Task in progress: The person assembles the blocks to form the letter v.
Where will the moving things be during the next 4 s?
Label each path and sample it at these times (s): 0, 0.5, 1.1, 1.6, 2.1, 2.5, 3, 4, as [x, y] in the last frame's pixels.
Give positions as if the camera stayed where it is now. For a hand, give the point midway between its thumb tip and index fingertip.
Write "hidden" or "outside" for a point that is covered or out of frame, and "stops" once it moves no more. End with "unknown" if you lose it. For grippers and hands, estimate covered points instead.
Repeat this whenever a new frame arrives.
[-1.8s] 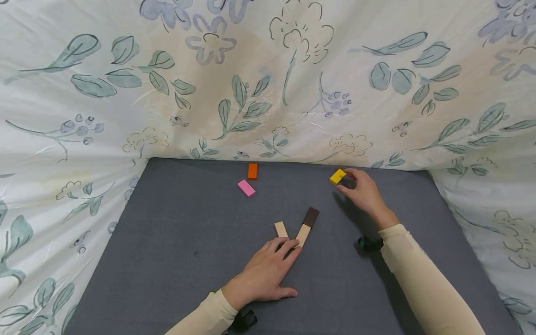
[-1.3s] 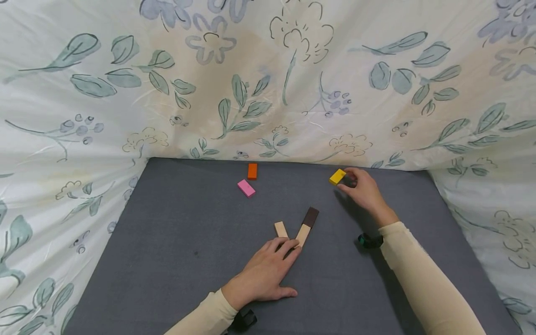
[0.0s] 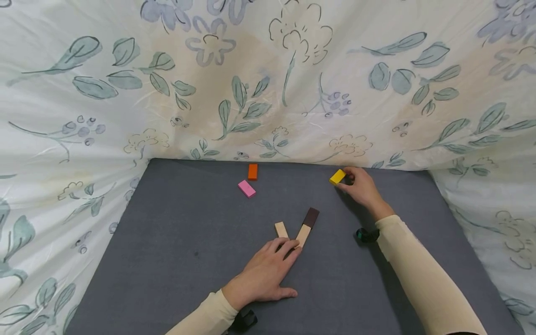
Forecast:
yellow block: [338, 177] [337, 177] [338, 178] [337, 178] [336, 180] [334, 180] [332, 182] [329, 184]
right hand: [343, 177] [343, 177] [343, 179] [343, 179] [341, 181] [340, 182] [338, 183] [335, 185]

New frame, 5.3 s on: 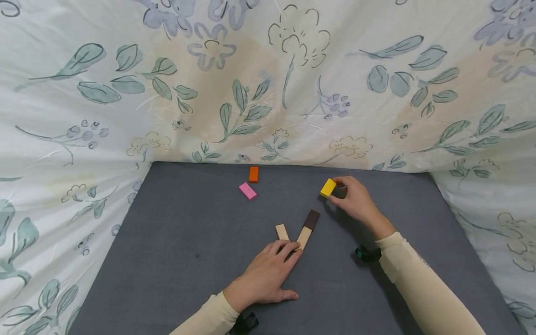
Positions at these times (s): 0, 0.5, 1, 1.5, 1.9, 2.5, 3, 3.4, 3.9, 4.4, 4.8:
yellow block: [327, 188] [327, 189] [326, 190] [325, 190] [325, 191] [324, 193] [324, 195] [323, 197] [322, 198] stops
right hand: [334, 189] [334, 191] [332, 192] [331, 192] [331, 193] [331, 195] [330, 197] [329, 199] [327, 200] stops

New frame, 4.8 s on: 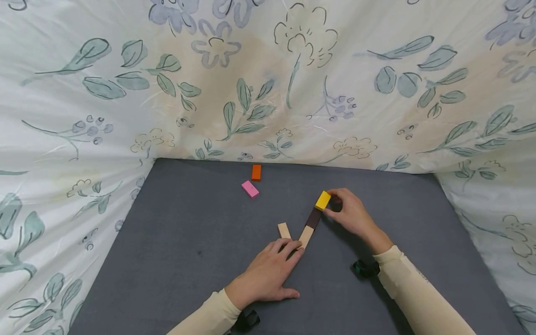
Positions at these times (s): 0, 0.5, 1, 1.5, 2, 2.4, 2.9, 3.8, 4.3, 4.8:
right hand: [329, 202] [328, 203] [327, 204] [327, 204] [328, 202] [328, 202] [329, 200] [332, 206] [326, 215] [319, 225]

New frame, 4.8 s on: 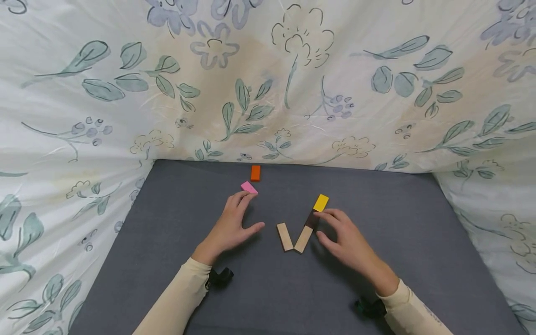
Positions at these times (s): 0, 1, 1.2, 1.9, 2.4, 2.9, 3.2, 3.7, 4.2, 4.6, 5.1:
left hand: [261, 210] [248, 192] [247, 190] [249, 187] [250, 186] [252, 188] [252, 188] [252, 188] [254, 191] [256, 191] [260, 193]
right hand: [318, 225] [307, 239] [305, 243] [296, 256] stops

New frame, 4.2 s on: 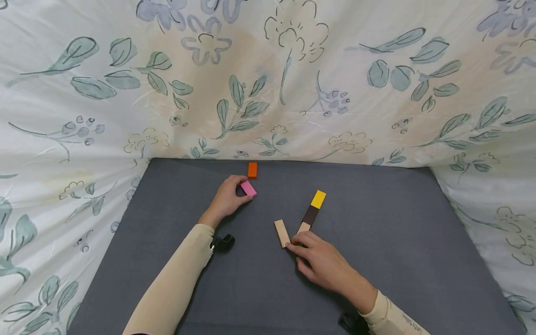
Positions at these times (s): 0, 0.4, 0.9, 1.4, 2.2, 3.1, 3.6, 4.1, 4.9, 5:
pink block: [249, 189] [251, 190] [254, 191] [259, 193] [263, 196] [268, 199] [269, 202] [272, 204] [274, 209] [274, 209]
left hand: [251, 188] [253, 188] [257, 190] [261, 192] [266, 196] [271, 199] [273, 202] [275, 204] [278, 208] [278, 209]

